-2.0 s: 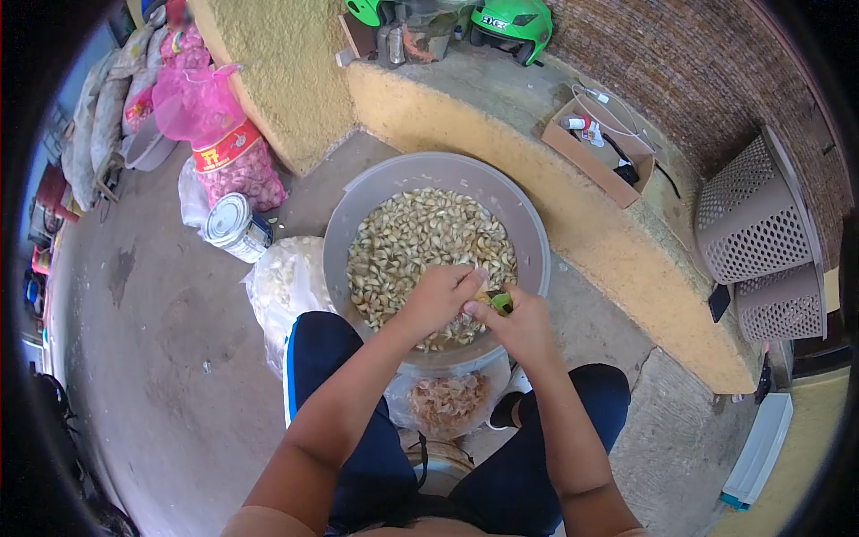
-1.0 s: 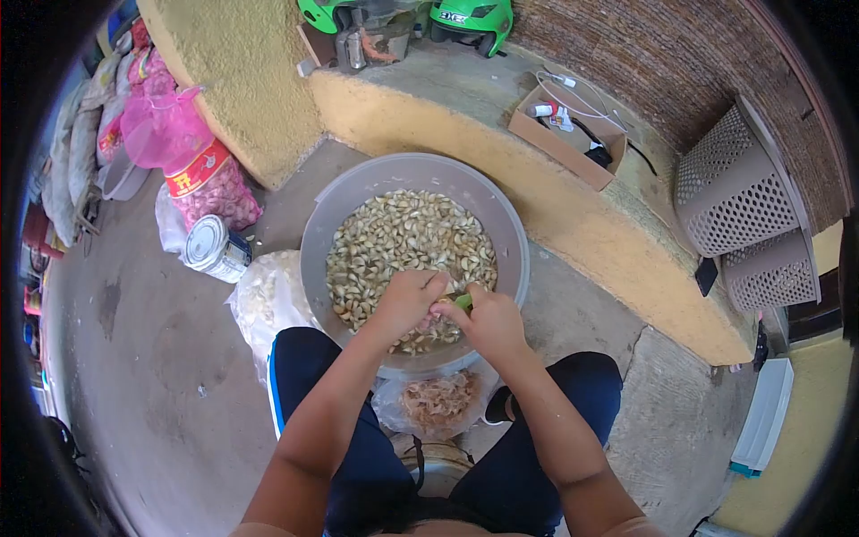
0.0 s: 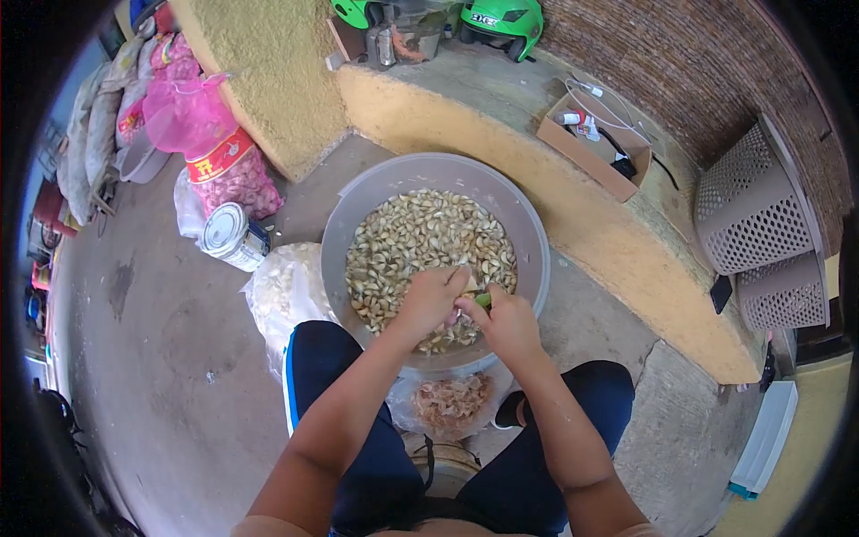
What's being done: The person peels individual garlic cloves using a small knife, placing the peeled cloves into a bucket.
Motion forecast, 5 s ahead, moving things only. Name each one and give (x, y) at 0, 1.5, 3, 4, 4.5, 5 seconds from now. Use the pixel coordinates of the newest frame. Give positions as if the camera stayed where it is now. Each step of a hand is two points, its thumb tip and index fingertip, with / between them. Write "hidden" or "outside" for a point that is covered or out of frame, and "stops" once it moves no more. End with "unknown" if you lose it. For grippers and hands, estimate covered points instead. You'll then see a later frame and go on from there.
small yellow-green knife: (483, 299) (490, 301) (503, 292) (518, 298) (515, 307) (513, 312)
garlic clove: (468, 291) (476, 291) (480, 298) (461, 254) (475, 279) (478, 286)
left hand: (465, 270)/(464, 296) (475, 276)/(464, 315) (482, 276)/(481, 304) (456, 254)/(468, 243) (472, 283)/(482, 266) (481, 291)/(476, 276)
right hand: (459, 303)/(490, 306) (467, 306)/(492, 302) (484, 292)/(490, 303) (494, 277)/(504, 268) (493, 277)/(493, 277) (497, 279)/(496, 286)

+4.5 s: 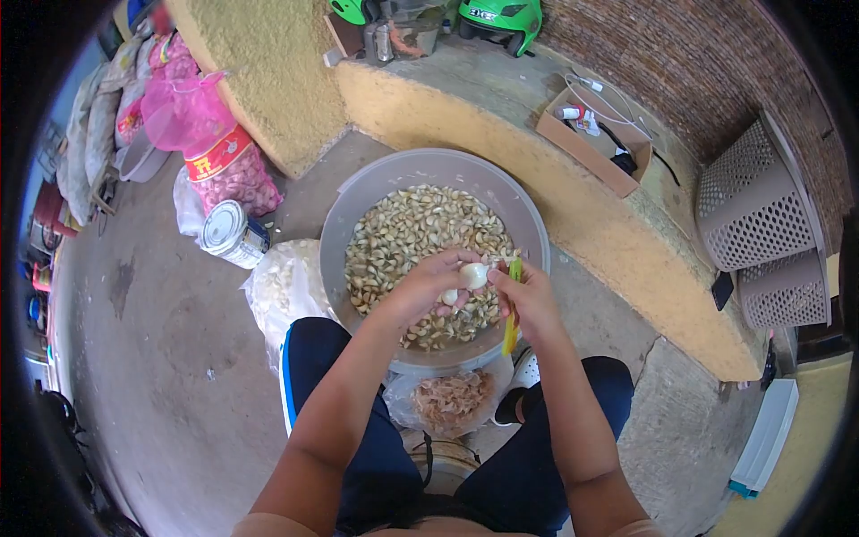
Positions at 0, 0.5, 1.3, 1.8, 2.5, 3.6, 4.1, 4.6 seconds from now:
small yellow-green knife: (513, 303) (510, 309) (510, 301) (509, 299) (535, 292) (492, 290) (509, 302) (507, 299)
left hand: (469, 279)/(480, 262) (478, 287)/(473, 272) (487, 279)/(484, 266) (483, 285)/(484, 266) (463, 258)/(474, 254) (481, 328)/(482, 315) (469, 263)/(481, 255) (476, 271)/(482, 264)
right hand: (491, 272)/(491, 273) (494, 274)/(494, 282) (494, 272)/(494, 284) (485, 277)/(487, 284) (515, 271)/(520, 258) (477, 293)/(481, 279) (482, 282)/(484, 277) (482, 278)/(485, 271)

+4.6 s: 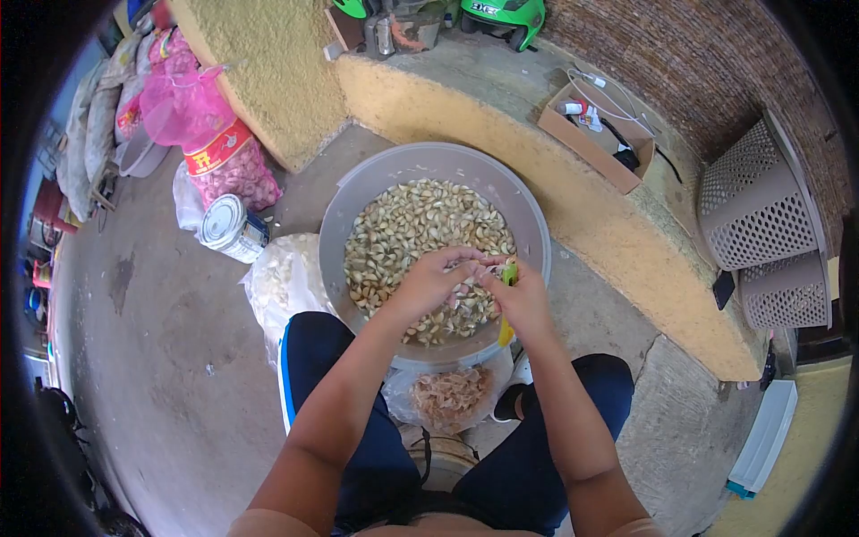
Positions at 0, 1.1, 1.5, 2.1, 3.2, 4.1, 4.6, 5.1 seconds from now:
small yellow-green knife: (507, 295) (503, 305) (494, 306) (499, 308) (503, 311) (517, 328) (525, 318) (509, 321)
garlic clove: hidden hidden hidden hidden hidden hidden (304, 315) (467, 276)
left hand: (476, 267)/(482, 260) (470, 262)/(483, 249) (473, 260)/(483, 249) (467, 253)/(476, 260) (468, 268)/(462, 247) (296, 355)/(298, 359) (297, 308)/(302, 302) (465, 272)/(462, 250)
right hand: (482, 273)/(485, 267) (476, 276)/(480, 267) (477, 270)/(477, 267) (480, 278)/(471, 271) (495, 271)/(479, 263) (498, 280)/(486, 277) (514, 271)/(505, 274) (492, 298)/(494, 291)

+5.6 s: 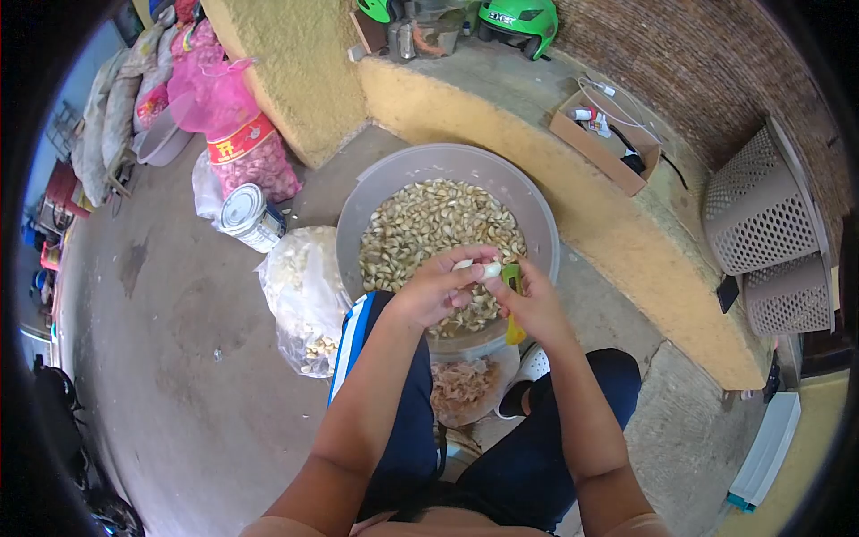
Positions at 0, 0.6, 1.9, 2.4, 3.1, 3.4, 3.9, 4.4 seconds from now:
small yellow-green knife: (513, 295) (519, 297) (519, 283) (518, 282) (515, 281) (517, 278) stops
garlic clove: (489, 270) (496, 274) (499, 277) (498, 277) (495, 270) (497, 266) (499, 261) (501, 258)
right hand: (488, 281)/(495, 274) (494, 277)/(497, 282) (493, 286)/(512, 284) (492, 283)/(515, 283) (494, 282)/(506, 284) (495, 276)/(513, 286) (496, 270)/(515, 278) (492, 273)/(511, 273)

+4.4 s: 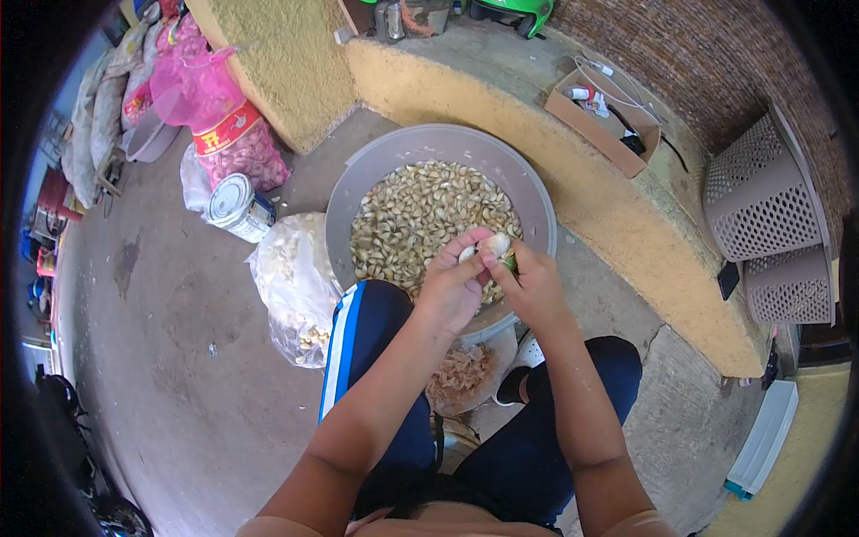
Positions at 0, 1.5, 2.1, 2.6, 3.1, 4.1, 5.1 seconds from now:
small yellow-green knife: (509, 262) (526, 258) (520, 261) (513, 257) stops
garlic clove: (495, 244) (471, 225) hidden hidden hidden hidden hidden
garlic clove: (467, 254) (461, 256) (484, 236) (490, 246) (487, 243) (490, 243) (500, 245)
left hand: (484, 257)/(484, 233) (460, 220)/(480, 219) (471, 228)/(483, 226) (482, 236)/(484, 245) (478, 233)/(489, 235) (478, 236)/(489, 237) (493, 242)/(499, 249)
right hand: (485, 261)/(507, 260) (503, 255)/(504, 259) (490, 267)/(515, 263) (480, 267)/(516, 261) (481, 258)/(510, 261) (480, 262)/(510, 264) (491, 262)/(511, 265)

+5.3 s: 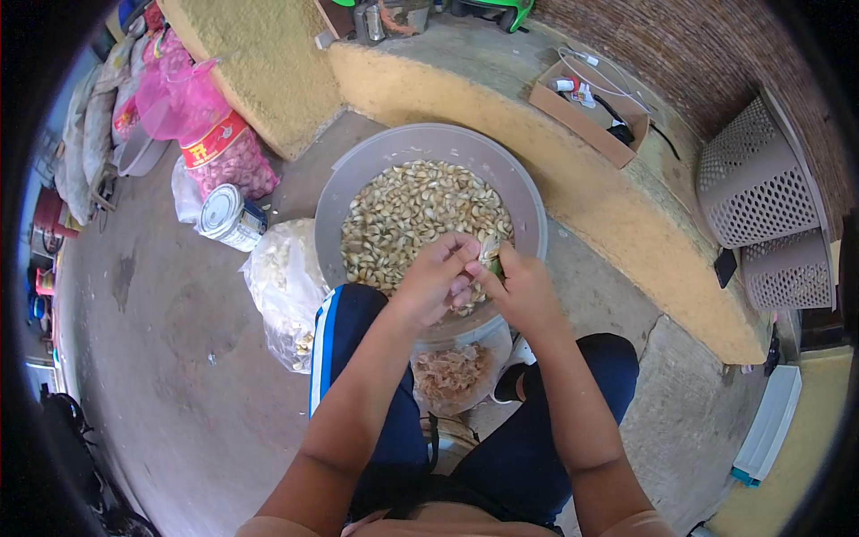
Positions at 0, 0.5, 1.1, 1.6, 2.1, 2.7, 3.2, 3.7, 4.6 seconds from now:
small yellow-green knife: (494, 266) (496, 266) (510, 250) (515, 240) (509, 245) (509, 242) (491, 263) (506, 254) (507, 256)
garlic clove: hidden hidden (446, 250) (452, 268) (463, 268) (470, 271) (464, 275) (458, 278) hidden
garlic clove: (483, 250) (486, 254) (454, 219) (464, 235) (478, 243) (478, 239) (463, 229) (480, 256) (485, 256)
left hand: (472, 241)/(475, 248) (481, 243)/(478, 272) (449, 224)/(461, 218) (451, 229)/(478, 234) (468, 229)/(486, 243) (474, 238)/(487, 233) (450, 223)/(474, 225) (470, 236)/(482, 264) (478, 242)/(486, 269)
right hand: (470, 268)/(498, 266) (475, 273)/(497, 268) (487, 252)/(512, 259) (505, 246)/(522, 248) (491, 250)/(503, 251) (485, 246)/(510, 254) (471, 268)/(500, 270) (478, 271)/(510, 261) (479, 267)/(508, 268)

